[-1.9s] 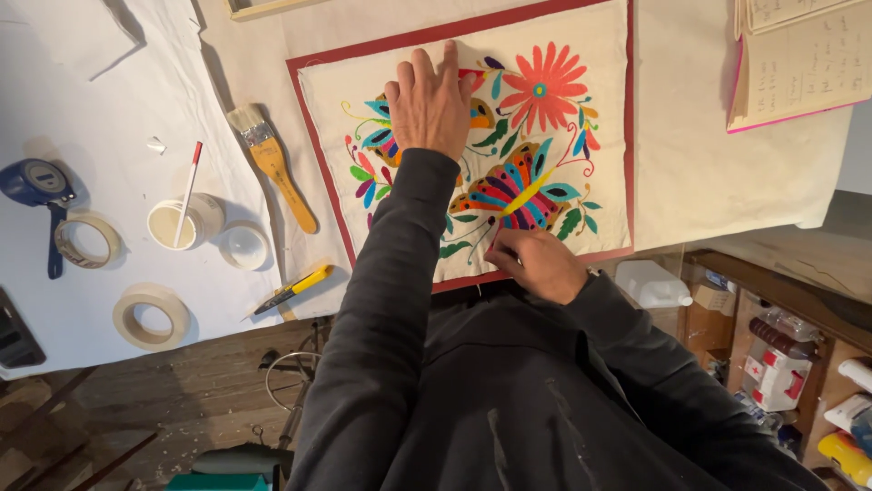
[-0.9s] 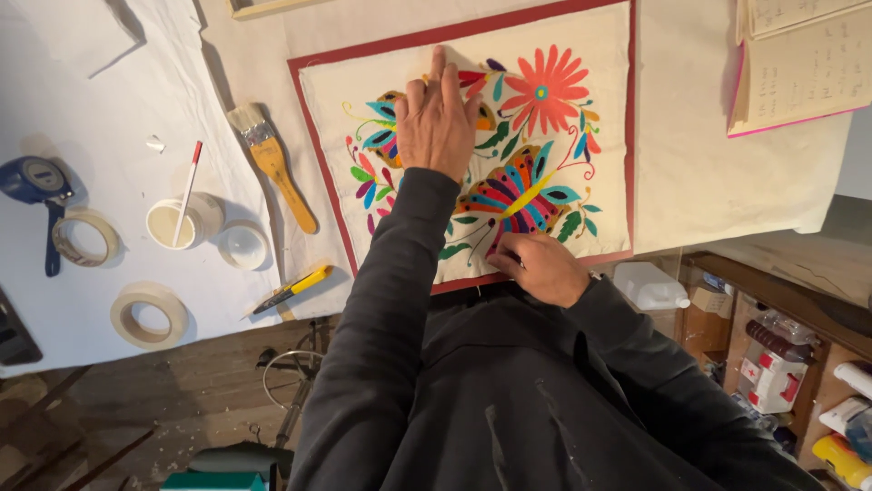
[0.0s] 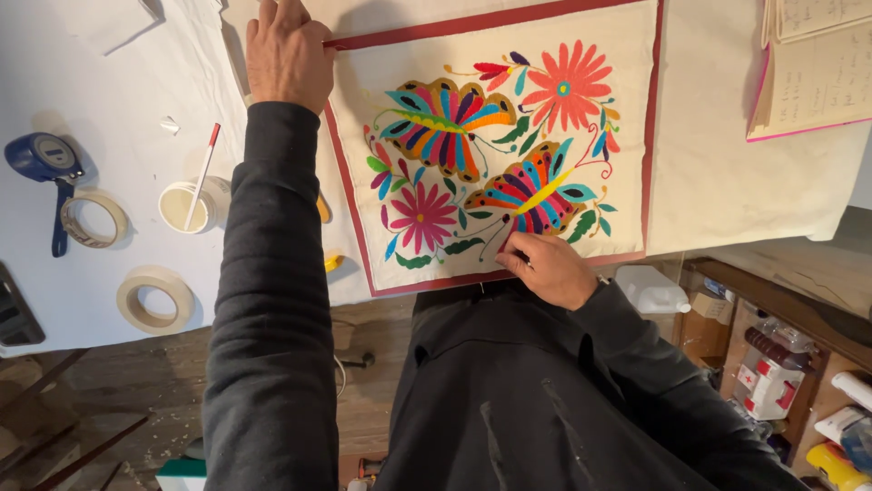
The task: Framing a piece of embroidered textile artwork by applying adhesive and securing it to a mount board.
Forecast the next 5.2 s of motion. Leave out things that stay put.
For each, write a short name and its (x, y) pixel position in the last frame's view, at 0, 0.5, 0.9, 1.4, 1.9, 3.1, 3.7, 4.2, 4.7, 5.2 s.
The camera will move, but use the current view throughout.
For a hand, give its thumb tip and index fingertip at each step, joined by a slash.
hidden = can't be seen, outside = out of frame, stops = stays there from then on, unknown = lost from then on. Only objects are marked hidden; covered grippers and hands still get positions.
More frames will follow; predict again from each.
yellow and black utility knife: (332, 263) (332, 263) (332, 263) (332, 263) (332, 263) (259, 397) (445, 278) (461, 232) (407, 112) (380, 82)
left hand: (325, 34)/(324, 33) (322, 35)/(322, 47) (312, 49)/(316, 57) (305, 42)/(308, 49) (304, 43)/(306, 46) (321, 318)/(327, 310) (328, 53)/(351, 46) (343, 36)/(334, 38) (327, 22)/(323, 32) (328, 19)/(324, 27)
right hand: (500, 260)/(513, 260) (500, 259)/(513, 261) (500, 259)/(512, 261) (501, 259)/(512, 261) (500, 259)/(513, 263) (455, 293)/(467, 300) (472, 242)/(460, 266) (471, 223)/(451, 244) (402, 146)/(411, 131) (378, 116)/(389, 105)

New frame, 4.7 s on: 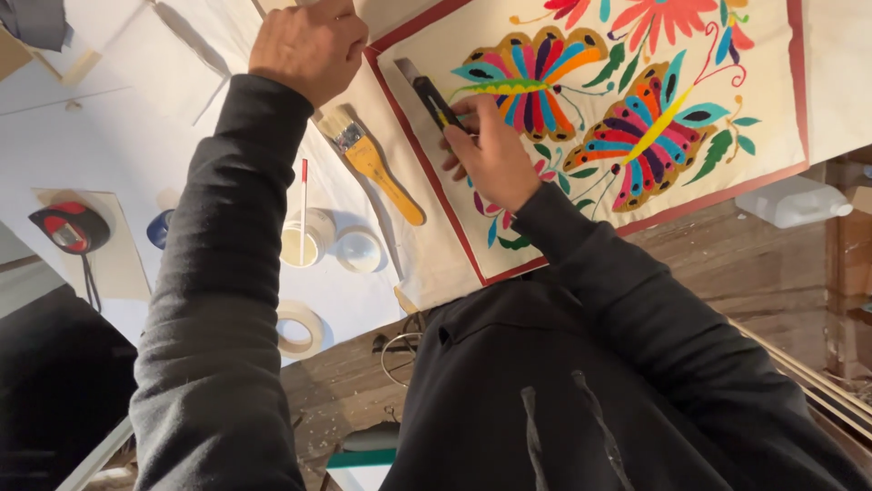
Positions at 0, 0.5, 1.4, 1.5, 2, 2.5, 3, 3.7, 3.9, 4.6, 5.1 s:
yellow and black utility knife: (439, 109) (414, 90) (440, 85) (447, 87) (414, 103) (402, 101) (400, 103) (416, 102) (472, 142) (860, 63) (856, 56)
left hand: (350, 23)/(349, 35) (350, 20)/(348, 29) (353, 19)/(352, 24) (352, 19)/(351, 23) (351, 20)/(348, 27) (354, 21)/(354, 21) (356, 18)/(354, 18) (323, 15)/(326, 25) (248, 45)/(250, 60) unknown
right hand: (450, 132)/(457, 113) (420, 106)/(429, 90) (437, 104)/(434, 94) (450, 91)/(444, 109) (411, 119)/(415, 110) (401, 118)/(405, 110) (395, 115)/(400, 111) (412, 122)/(414, 114) (468, 159)/(464, 147) (849, 108)/(866, 92) (820, 162)/(833, 154)

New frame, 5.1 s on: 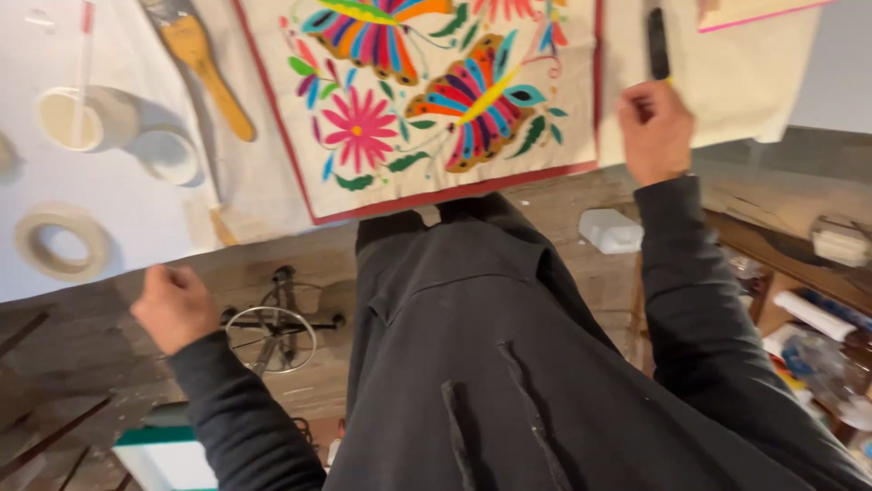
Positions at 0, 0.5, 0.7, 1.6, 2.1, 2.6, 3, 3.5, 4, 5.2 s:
embroidered butterfly cloth: (429, 65) (429, 65) (429, 65) (429, 65) (429, 65) (429, 65) (429, 65) (438, 65) (430, 51) outside
left hand: (180, 272)/(177, 285) (320, 212)/(311, 217) (376, 110)/(362, 64) outside (301, 17)/outside (323, 209)/(318, 201) (322, 211)/(321, 209) (471, 199)/(458, 166) (434, 182)/(429, 165) outside/(235, 6)
right hand: (625, 104)/(632, 95) (564, 134)/(576, 116) (468, 88)/(474, 37) outside outside (589, 151)/(609, 147) (584, 157)/(599, 153) (614, 136)/(620, 127) (607, 146)/(610, 124) outside

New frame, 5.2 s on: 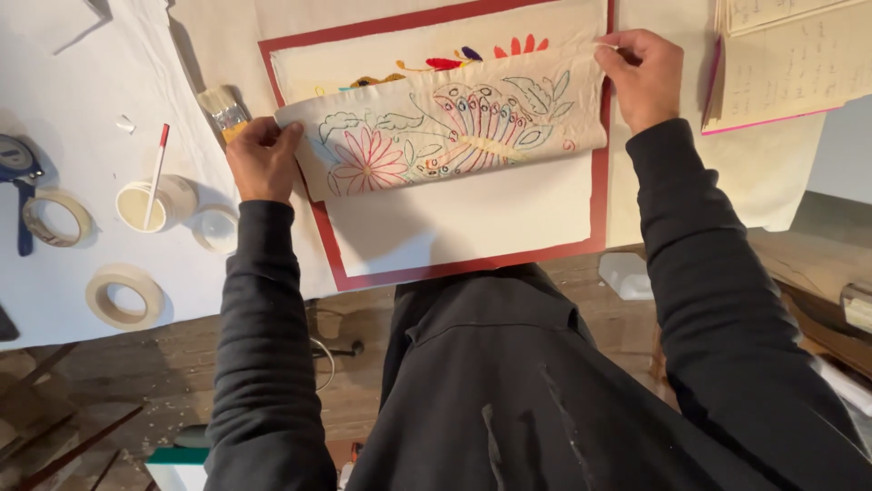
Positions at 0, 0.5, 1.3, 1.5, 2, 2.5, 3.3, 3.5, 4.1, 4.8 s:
embroidered butterfly cloth: (450, 123) (444, 165) stops
yellow and black utility knife: (664, 166) (664, 166) (664, 166) (664, 166) (664, 166) (664, 166) (642, 165) (659, 172) (516, 306) (496, 319)
thick masking tape roll: (124, 297) (124, 297) (124, 297) (141, 311) (283, 318) (396, 312) (462, 320) (449, 327) stops
left hand: (294, 127)/(287, 133) (276, 167)/(264, 185) (202, 324)/(168, 328) (182, 323)/(141, 329) (246, 381)/(238, 350) (395, 360)/(391, 334) (471, 340)/(473, 332) (460, 340)/(466, 324) (444, 340)/(444, 311) (452, 340)/(455, 316)
right hand: (602, 55)/(602, 44) (643, 63)/(642, 60) (476, 238)/(477, 230) (416, 275)/(416, 273) (275, 383)/(272, 352) (410, 340)/(420, 330) (626, 204)/(655, 184) (654, 206)/(662, 195) (552, 333)/(534, 314) (542, 349)/(504, 323)

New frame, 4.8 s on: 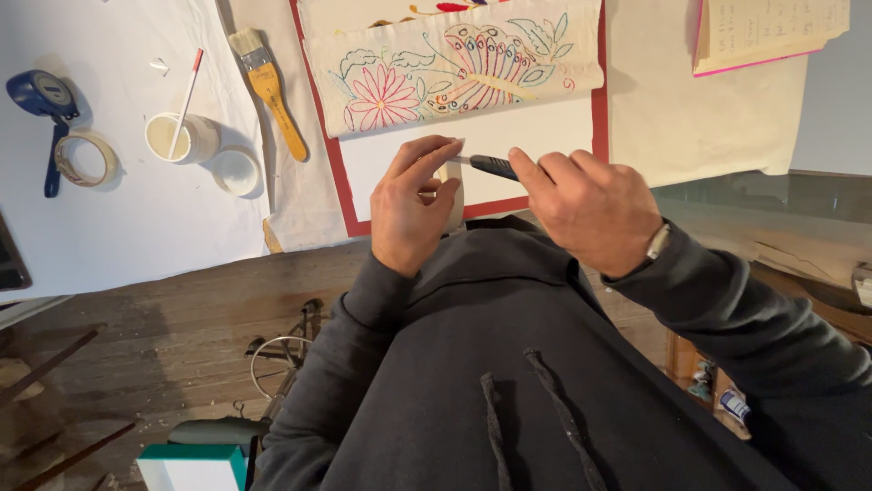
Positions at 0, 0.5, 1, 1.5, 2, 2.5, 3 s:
yellow and black utility knife: (501, 168) (659, 109) (672, 92) stops
thick masking tape roll: (451, 195) (458, 198) (461, 203) (349, 226) (261, 238) (243, 227) (241, 225)
small piece of tape: hidden (457, 131) (475, 167) (375, 178) hidden hidden hidden
left hand: (458, 178)/(461, 140) (450, 189)/(433, 127) (450, 213)/(454, 155) (364, 240)/(350, 174) (298, 263)/(269, 192) (278, 257)/(250, 186) (277, 254)/(248, 184)
right hand: (549, 171)/(510, 140) (660, 134)/(666, 106) (529, 156)/(526, 133) (383, 166)/(389, 162) (299, 36)/(308, 34) (299, 28)/(307, 30) (303, 29)/(309, 28)

